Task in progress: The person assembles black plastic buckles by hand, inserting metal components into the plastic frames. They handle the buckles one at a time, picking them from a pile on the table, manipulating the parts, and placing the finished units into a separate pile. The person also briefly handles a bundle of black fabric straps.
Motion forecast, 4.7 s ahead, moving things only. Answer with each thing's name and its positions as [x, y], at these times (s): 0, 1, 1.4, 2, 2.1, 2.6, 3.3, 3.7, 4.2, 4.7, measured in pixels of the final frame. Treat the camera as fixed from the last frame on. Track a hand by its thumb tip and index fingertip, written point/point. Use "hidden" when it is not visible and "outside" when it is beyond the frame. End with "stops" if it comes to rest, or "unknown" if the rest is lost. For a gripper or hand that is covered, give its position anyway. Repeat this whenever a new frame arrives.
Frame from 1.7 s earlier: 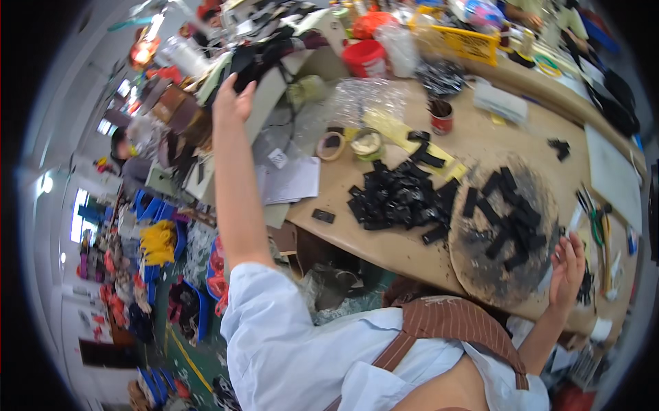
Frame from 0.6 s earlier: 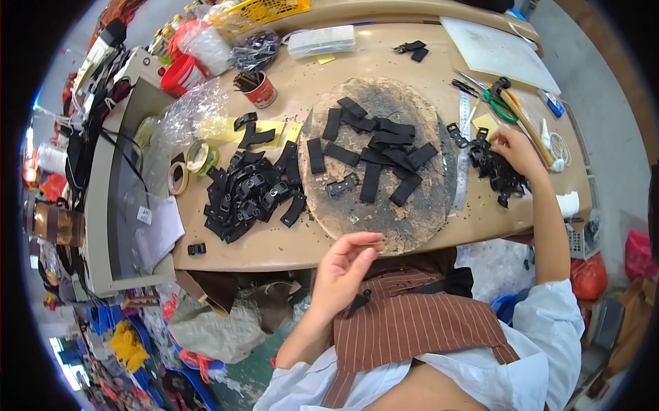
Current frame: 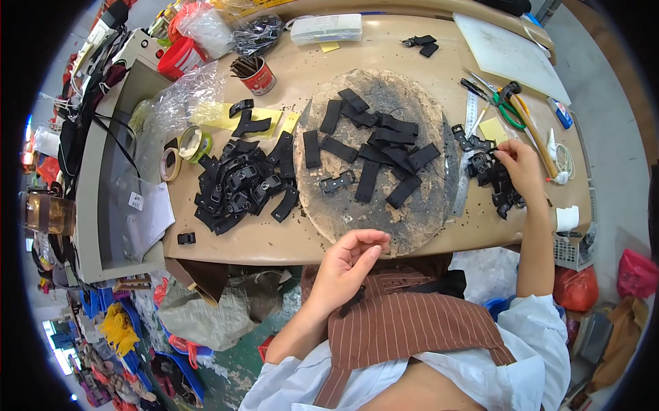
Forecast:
black plastic buckle: [483, 145] [392, 262] [393, 236] [394, 279] [397, 276] [418, 244] [402, 248] [405, 242] [405, 242] [391, 232]
short black fabric strap: [312, 149] [312, 149] [312, 149] [312, 149] [312, 149] [312, 139] [384, 209] [404, 222] [401, 233] [383, 227]
left hand: [379, 252]/[384, 236] [380, 266]/[385, 261] [373, 245]/[374, 235] [384, 280]/[387, 271] [386, 276]/[390, 268] [313, 150]/[291, 131] [374, 221]/[383, 202] [390, 239]/[399, 219] [389, 253]/[400, 233] [378, 239]/[378, 219]
right hand: [500, 155]/[503, 149] [399, 274]/[389, 254] [387, 262]/[392, 256] [404, 285]/[391, 269] [406, 282]/[397, 269] [436, 256]/[433, 236] [413, 261]/[420, 245] [415, 248]/[421, 233] [409, 249]/[411, 234] [400, 235]/[396, 215]

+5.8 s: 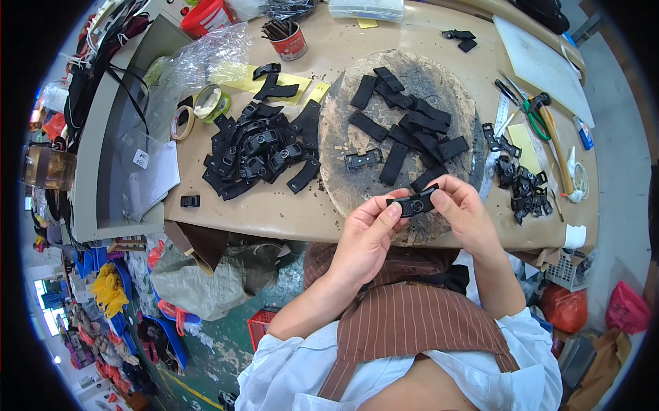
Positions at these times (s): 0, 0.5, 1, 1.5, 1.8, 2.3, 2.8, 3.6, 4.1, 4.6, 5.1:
black plastic buckle: [415, 206] [395, 205] hidden hidden hidden hidden hidden hidden hidden hidden hidden
black plastic buckle: [364, 159] [364, 159] [364, 159] [388, 199] [396, 236] [403, 260] [424, 219] [430, 234] [433, 215] [432, 227] [421, 215]
short black fabric strap: [412, 201] [398, 197] hidden hidden hidden hidden hidden hidden hidden hidden hidden
short black fabric strap: [368, 126] [368, 126] [368, 126] [368, 126] [368, 126] [368, 126] [372, 129] [413, 188] [427, 204] [432, 217] [419, 206]
left hand: [395, 206]/[402, 197] [368, 199]/[377, 195] [345, 158]/[333, 139] [385, 200]/[378, 173] [396, 226]/[391, 194] [405, 247]/[402, 218] [366, 133]/[371, 121] [403, 196]/[414, 181] [416, 226]/[425, 203] [423, 240]/[432, 214] [408, 222]/[406, 200]
right hand: [431, 197]/[429, 197] [416, 210]/[410, 202] [417, 207]/[414, 192] [403, 225]/[404, 210] [416, 234]/[413, 214] [416, 265]/[411, 246] [441, 234]/[442, 207] [443, 245]/[456, 228] [439, 225]/[444, 205] [436, 233]/[443, 211] [442, 213]/[439, 197]

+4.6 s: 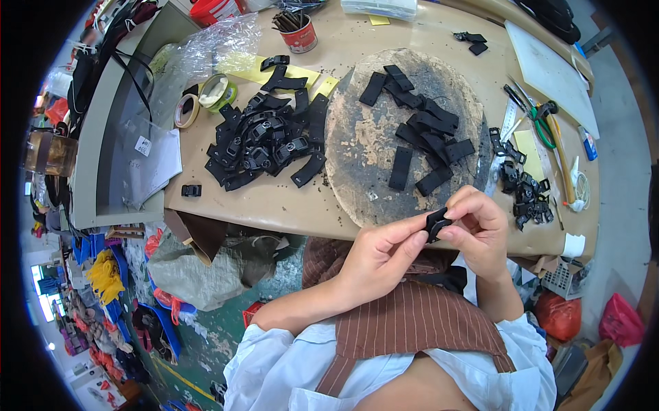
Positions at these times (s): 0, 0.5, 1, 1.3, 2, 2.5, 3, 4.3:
black plastic buckle: [437, 228] [426, 215] [427, 216] [423, 215] [422, 222] hidden hidden hidden
black plastic buckle: hidden hidden hidden hidden [518, 152] [518, 151] [429, 243] hidden
short black fabric strap: [437, 219] [424, 207] [423, 211] [421, 209] [421, 216] hidden hidden hidden
left hand: [427, 240]/[437, 215] [412, 222]/[411, 200] [411, 224]/[412, 212] [406, 219]/[409, 207] [405, 226]/[414, 207] [263, 142]/[245, 127] [429, 217]/[434, 196] [413, 231]/[422, 219]
right hand: [439, 235]/[448, 213] [446, 215]/[444, 198] [447, 209]/[442, 201] [445, 210]/[440, 203] [449, 204]/[432, 208] [515, 154]/[520, 141] [446, 213]/[446, 199] [452, 309]/[449, 309]

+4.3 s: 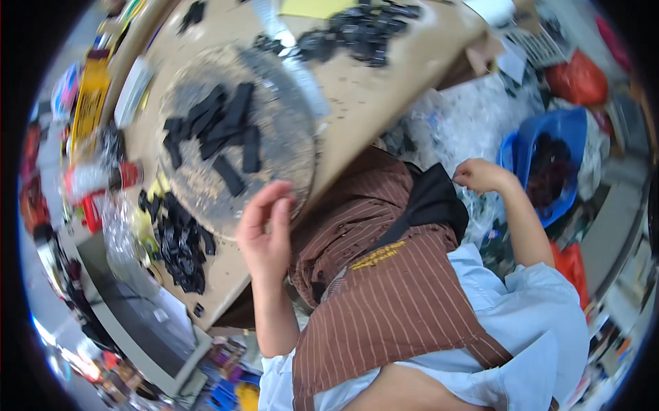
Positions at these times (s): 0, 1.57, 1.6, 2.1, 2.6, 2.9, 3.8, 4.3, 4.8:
black plastic buckle: hidden hidden hidden hidden hidden hidden [447, 131] [497, 184] [482, 179]
left hand: [283, 202]/[279, 184] [361, 158]/[346, 90] [363, 160]/[347, 99] [363, 169]/[358, 113] [368, 168]/[362, 104] [369, 160]/[362, 97] [375, 134]/[341, 55] [334, 220]/[331, 196] [295, 277]/[301, 277]
right hand: [459, 185]/[458, 187] [386, 137]/[388, 138] [386, 136]/[389, 137] [399, 131]/[401, 131] [401, 130]/[402, 131] [402, 130]/[403, 130] [442, 131]/[439, 127] [496, 182]/[491, 175] [424, 177]/[423, 180]

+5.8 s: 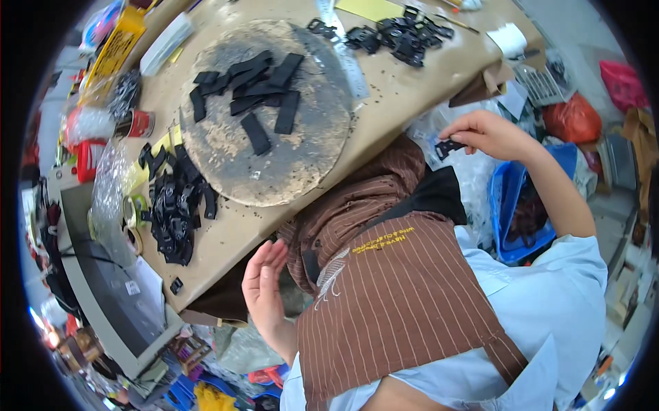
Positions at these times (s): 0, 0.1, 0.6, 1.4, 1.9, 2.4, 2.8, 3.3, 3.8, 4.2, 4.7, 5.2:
black plastic buckle: [448, 147] [429, 166] [329, 208] [300, 176] [346, 188] [325, 152] [311, 162] [292, 168] [310, 162] [305, 155] [282, 144] [289, 143]
short black fabric strap: [255, 134] [255, 134] [255, 134] [255, 134] [255, 134] [255, 134] [270, 139] [279, 142] [300, 153] [296, 152] [272, 141] [281, 138]
left hand: [270, 262]/[271, 239] [301, 251]/[299, 218] [325, 206]/[325, 194] [302, 182]/[291, 170] [333, 197]/[331, 187] [260, 141]/[243, 135] [274, 144]/[281, 135] [282, 162]/[289, 147] [305, 174]/[306, 147] [311, 178]/[303, 150] [283, 155]/[273, 142] [280, 158]/[273, 148]
right hand: [453, 141]/[445, 140] [436, 157]/[430, 152] [360, 204]/[335, 187] [314, 201]/[306, 187] [352, 189]/[319, 175] [358, 148]/[346, 130] [340, 156]/[322, 135] [326, 160]/[306, 149] [325, 161]/[313, 145] [317, 154]/[300, 138] [305, 137]/[286, 118] [307, 132]/[301, 120]

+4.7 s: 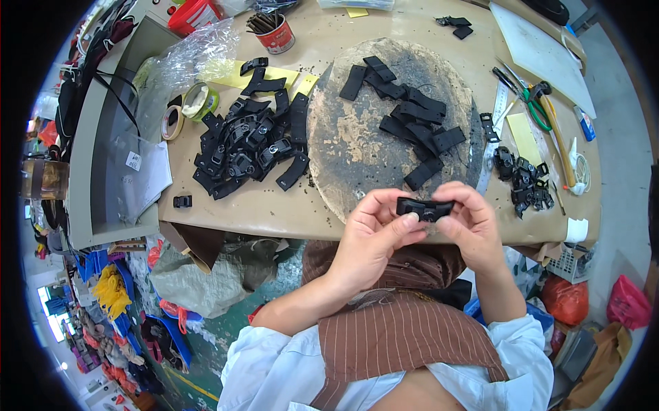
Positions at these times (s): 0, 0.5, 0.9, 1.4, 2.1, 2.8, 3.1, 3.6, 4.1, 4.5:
black plastic buckle: [425, 212] [423, 210] [423, 226] [403, 219] [280, 158] stops
black plastic buckle: [489, 127] [489, 127] [489, 127] [489, 127] [437, 191] [409, 230] [418, 216] [420, 242] [425, 251] [459, 231]
short black fabric strap: [423, 206] [424, 203] [423, 221] [404, 213] [280, 162] stops
left hand: [415, 217]/[412, 197] [406, 212]/[403, 197] [406, 234]/[408, 222] [380, 214]/[380, 204] [421, 224]/[417, 186] [403, 230]/[406, 220] [405, 224]/[408, 210] [406, 246]/[414, 235] [417, 253]/[417, 247] [420, 180]/[414, 164]
right hand: [442, 221]/[440, 195] [440, 214]/[441, 199] [443, 223]/[441, 214] [426, 229]/[425, 214] [452, 180]/[449, 164] [421, 242]/[419, 232] [415, 245]/[423, 233] [430, 248]/[418, 235] [437, 266]/[438, 254] [473, 250]/[479, 232]

